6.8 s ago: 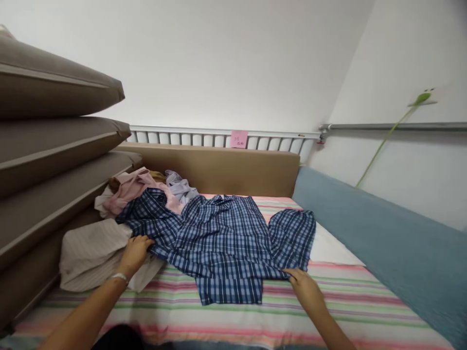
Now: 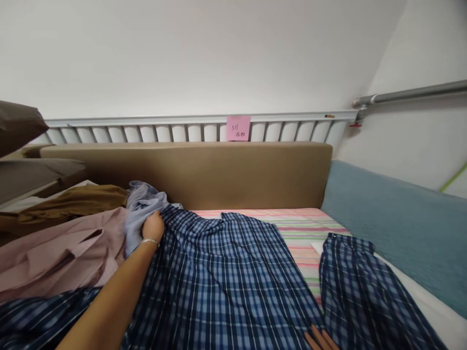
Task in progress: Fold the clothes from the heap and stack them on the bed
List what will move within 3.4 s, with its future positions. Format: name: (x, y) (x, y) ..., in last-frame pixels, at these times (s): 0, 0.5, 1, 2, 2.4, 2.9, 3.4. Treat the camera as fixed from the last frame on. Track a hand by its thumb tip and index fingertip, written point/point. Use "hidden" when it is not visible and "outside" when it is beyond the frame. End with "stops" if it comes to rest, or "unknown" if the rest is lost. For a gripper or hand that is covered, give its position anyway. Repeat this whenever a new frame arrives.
blue plaid shirt: (223, 297) (230, 297) (234, 302) (211, 295) (210, 294) (219, 298) (219, 307)
left hand: (165, 218)/(162, 219) (201, 252)/(205, 244) (213, 277)/(217, 260) (176, 305)/(179, 285) stops

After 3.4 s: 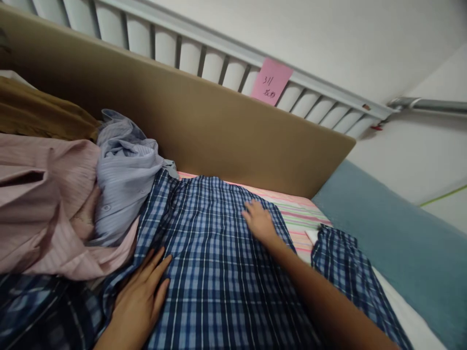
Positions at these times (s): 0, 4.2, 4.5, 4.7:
blue plaid shirt: (215, 282) outside outside outside

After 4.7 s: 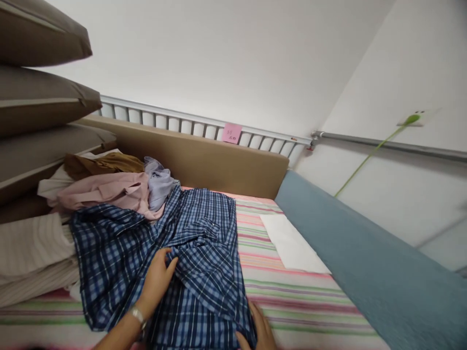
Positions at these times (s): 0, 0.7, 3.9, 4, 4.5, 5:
blue plaid shirt: (179, 264) (183, 265) (193, 228) (197, 230) (192, 237) (204, 252)
left hand: (176, 257)/(173, 250) (161, 214)/(161, 214) (222, 200)/(218, 191) (222, 197)/(219, 186) (231, 211)/(226, 204) (222, 221)/(222, 214)

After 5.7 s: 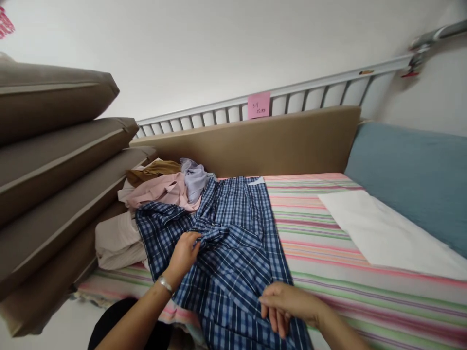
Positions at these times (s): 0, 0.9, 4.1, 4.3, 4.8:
blue plaid shirt: (219, 258) (223, 247) (226, 236) (225, 237) (221, 252)
left hand: (201, 242)/(203, 236) (165, 197)/(163, 200) (267, 203)/(266, 195) (253, 238)/(255, 226) (253, 265)/(256, 253)
right hand: (257, 296)/(265, 316) (262, 273)/(256, 279) unknown

